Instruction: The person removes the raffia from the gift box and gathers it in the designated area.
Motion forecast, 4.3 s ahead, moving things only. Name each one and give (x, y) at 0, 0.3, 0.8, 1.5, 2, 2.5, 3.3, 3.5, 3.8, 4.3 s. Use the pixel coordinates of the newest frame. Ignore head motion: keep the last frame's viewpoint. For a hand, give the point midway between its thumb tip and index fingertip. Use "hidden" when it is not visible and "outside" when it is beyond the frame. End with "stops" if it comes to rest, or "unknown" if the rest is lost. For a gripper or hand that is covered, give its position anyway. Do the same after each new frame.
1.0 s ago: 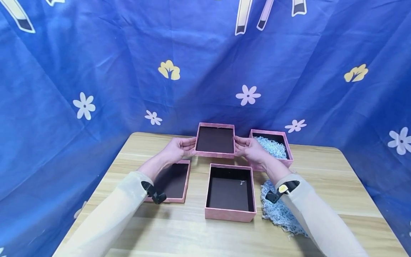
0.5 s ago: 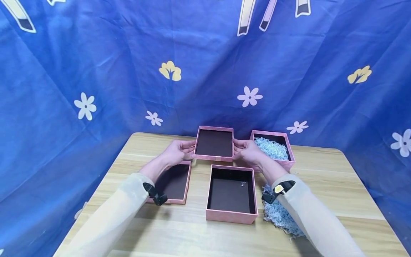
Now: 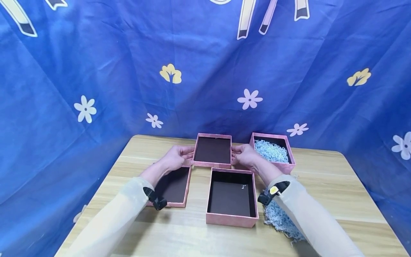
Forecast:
left hand: (184, 156) (184, 158) (184, 152) (206, 141) (225, 141) (240, 144) (253, 148) (252, 147) (251, 149) (249, 150)
right hand: (221, 156) (219, 157) (220, 152) (236, 142) (252, 136) (262, 137) (265, 140) (265, 141) (264, 142) (261, 143)

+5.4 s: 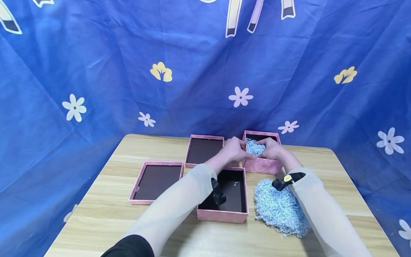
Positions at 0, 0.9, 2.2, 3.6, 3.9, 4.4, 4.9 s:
light blue raffia bunch: (258, 148) (260, 145) (295, 135) (304, 162) stops
left hand: (241, 149) (241, 149) (241, 148) (241, 148) (241, 148) (243, 148) (231, 135)
right hand: (247, 151) (252, 145) (291, 128) (296, 156) (293, 156) (295, 154) (301, 145)

